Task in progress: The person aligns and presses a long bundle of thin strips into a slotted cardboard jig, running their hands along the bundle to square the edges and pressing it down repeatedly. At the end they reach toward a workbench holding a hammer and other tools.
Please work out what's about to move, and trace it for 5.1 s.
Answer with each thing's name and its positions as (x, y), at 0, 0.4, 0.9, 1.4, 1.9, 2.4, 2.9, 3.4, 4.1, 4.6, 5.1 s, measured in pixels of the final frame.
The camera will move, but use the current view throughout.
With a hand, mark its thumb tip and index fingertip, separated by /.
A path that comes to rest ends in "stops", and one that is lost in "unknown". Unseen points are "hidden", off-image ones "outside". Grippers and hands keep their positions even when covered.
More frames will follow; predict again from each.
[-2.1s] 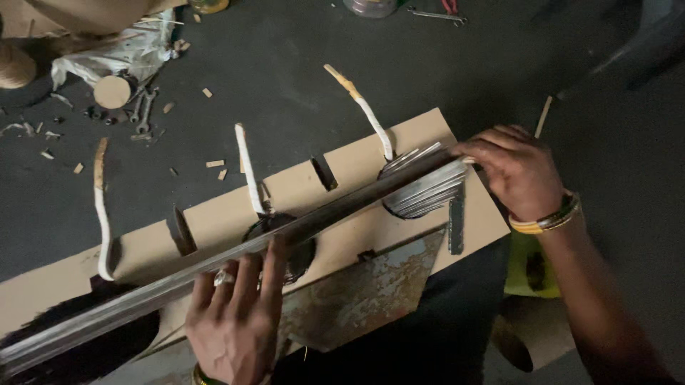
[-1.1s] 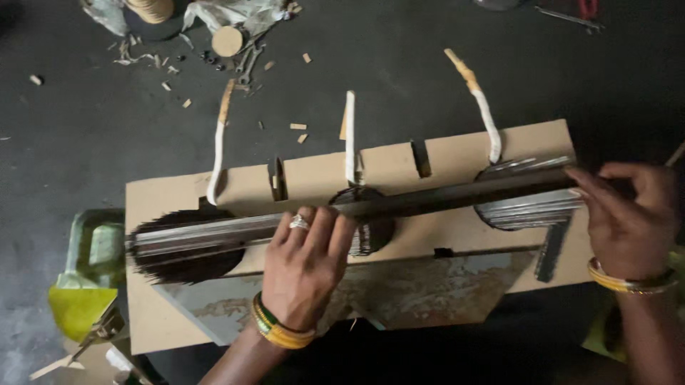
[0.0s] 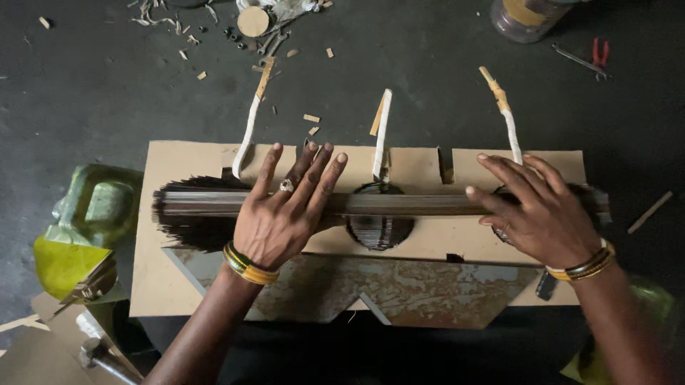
thin notched steel lamination sheet: (362, 276) (362, 276) (362, 276) (361, 274) (378, 281) (355, 245) (358, 210) (364, 214) (354, 210) hidden hidden
left hand: (318, 198)/(338, 151) (310, 201)/(331, 156) (322, 250)/(354, 218) (340, 320)/(324, 258) (330, 299)/(337, 280) (130, 215)/(133, 205) (129, 211)/(120, 202) (169, 213)/(159, 208) (261, 222)/(266, 145) (280, 217)/(285, 147) (331, 308)/(323, 247)
right hand: (480, 228)/(465, 187) (471, 226)/(450, 189) (459, 230)/(460, 205) (372, 308)/(392, 253) (422, 307)/(432, 272) (419, 282)/(425, 256) (410, 245)/(424, 224) (416, 222)/(425, 206) (422, 221)/(406, 183) (429, 221)/(418, 185) (371, 323)/(394, 257)

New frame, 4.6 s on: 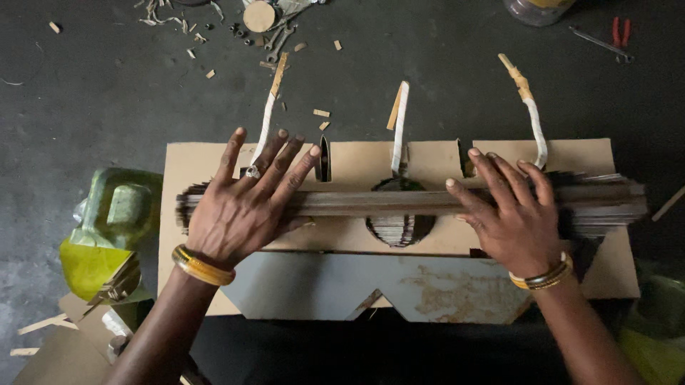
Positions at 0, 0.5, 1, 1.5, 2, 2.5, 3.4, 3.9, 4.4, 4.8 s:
thin notched steel lamination sheet: (379, 272) (379, 272) (382, 274) (377, 294) (396, 258) (416, 214) (409, 205) (411, 207) hidden hidden
left hand: (310, 219)/(314, 149) (362, 307)/(353, 248) (366, 327)/(348, 258) (327, 313)/(347, 290) (387, 281)/(387, 258) (427, 241)/(449, 214) (375, 213)/(377, 158) (354, 217)/(348, 157) (346, 215)/(353, 166) (372, 325)/(356, 257)
right hand: (457, 217)/(446, 181) (400, 320)/(421, 255) (400, 314)/(415, 256) (423, 307)/(443, 291) (653, 217)/(638, 213) (679, 207)/(668, 200) (570, 222)/(583, 170) (520, 217)/(508, 178) (515, 216)/(515, 175) (403, 320)/(423, 258)

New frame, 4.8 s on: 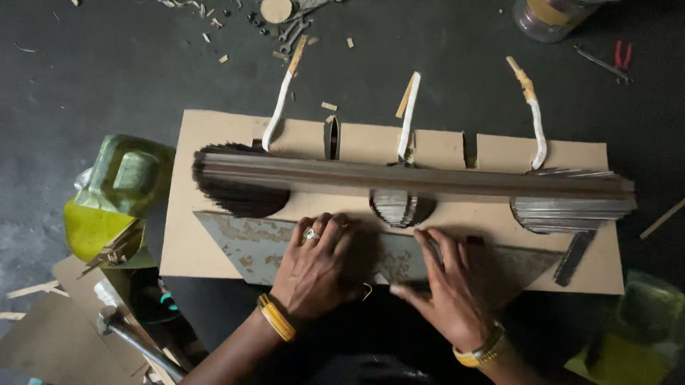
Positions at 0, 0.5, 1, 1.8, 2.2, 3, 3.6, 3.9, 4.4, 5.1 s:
thin notched steel lamination sheet: (379, 251) (379, 254) (380, 251) (388, 188) (387, 194) (385, 187) hidden hidden hidden hidden
left hand: (366, 293)/(356, 227) (356, 294)/(355, 240) (214, 228)/(227, 206) (171, 167)/(167, 159) (201, 176)/(191, 165) (304, 184)/(311, 112) (316, 188)/(322, 112) (326, 193)/(334, 127) (353, 292)/(337, 229) (359, 299)/(353, 232)
right hand: (396, 292)/(420, 235) (403, 288)/(433, 246) (438, 281)/(440, 263) (426, 221)/(439, 205) (442, 200)/(453, 184) (446, 198)/(436, 157) (452, 199)/(442, 164) (458, 212)/(462, 167) (390, 290)/(410, 229) (392, 290)/(410, 230)

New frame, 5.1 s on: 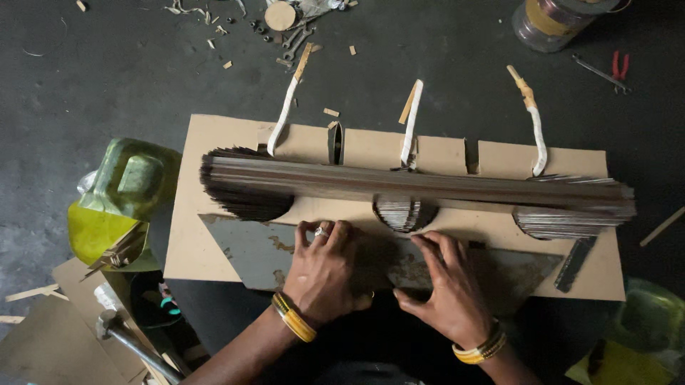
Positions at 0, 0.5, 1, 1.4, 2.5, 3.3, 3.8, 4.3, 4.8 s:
thin notched steel lamination sheet: (383, 255) (372, 271) (385, 241) (414, 203) (417, 188) (417, 186) hidden hidden hidden
left hand: (365, 302)/(359, 236) (324, 297)/(336, 250) (354, 258)/(364, 237) (412, 211)/(426, 187) (395, 201)/(404, 185) (362, 188)/(359, 132) (349, 190)/(347, 137) (344, 220)/(364, 184) (364, 295)/(352, 233)
right hand: (397, 294)/(416, 235) (399, 290)/(429, 255) (599, 249)/(582, 243) (652, 202)/(639, 196) (593, 213)/(601, 203) (515, 203)/(491, 182) (501, 201)/(477, 183) (467, 222)/(475, 198) (396, 286)/(415, 232)

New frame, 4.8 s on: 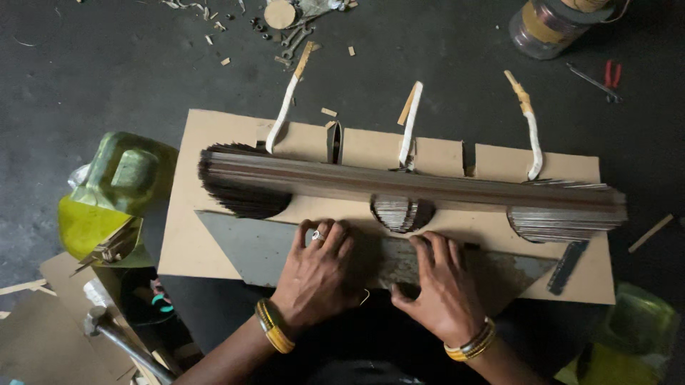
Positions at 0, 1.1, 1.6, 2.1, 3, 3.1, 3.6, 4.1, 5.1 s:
thin notched steel lamination sheet: (380, 255) (378, 219) (387, 192) (392, 195) (385, 189) hidden hidden hidden hidden
thin notched steel lamination sheet: hidden (373, 258) (373, 258) (373, 258) (373, 258) (373, 258) (373, 258) (373, 257) (362, 284)
left hand: (363, 297)/(351, 235) (192, 155)/(190, 148) (208, 171)/(199, 162) (223, 175)/(221, 170) (314, 189)/(326, 124) (318, 188)/(330, 126) (321, 186)/(336, 127) (354, 304)/(345, 238) (312, 279)/(323, 265)
right hand: (395, 288)/(414, 234) (422, 260)/(436, 244) (437, 211)/(451, 192) (441, 208)/(455, 192) (443, 207)/(440, 166) (447, 208)/(442, 167) (448, 209)/(449, 169) (384, 299)/(412, 241) (415, 289)/(444, 267)

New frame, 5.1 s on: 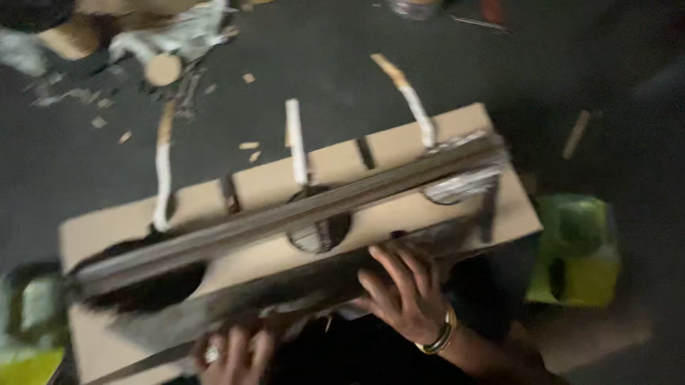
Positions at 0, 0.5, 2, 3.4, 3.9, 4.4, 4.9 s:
thin notched steel lamination sheet: (316, 310) (326, 254) (321, 204) hidden hidden hidden hidden
thin notched steel lamination sheet: hidden (328, 279) (328, 279) (328, 270) (328, 268) (338, 278) (310, 231)
left hand: (261, 330)/(267, 312) (304, 281)/(307, 254) (279, 229)/(248, 178) (313, 323)/(276, 271) (313, 326)/(269, 270) (244, 322)/(250, 296) (53, 282)/(39, 278)
right hand: (360, 297)/(370, 268) (513, 164)/(500, 160) (444, 183)/(429, 140) (352, 302)/(349, 246) (343, 304)/(348, 246) (391, 277)/(406, 255) (367, 247)/(371, 231)

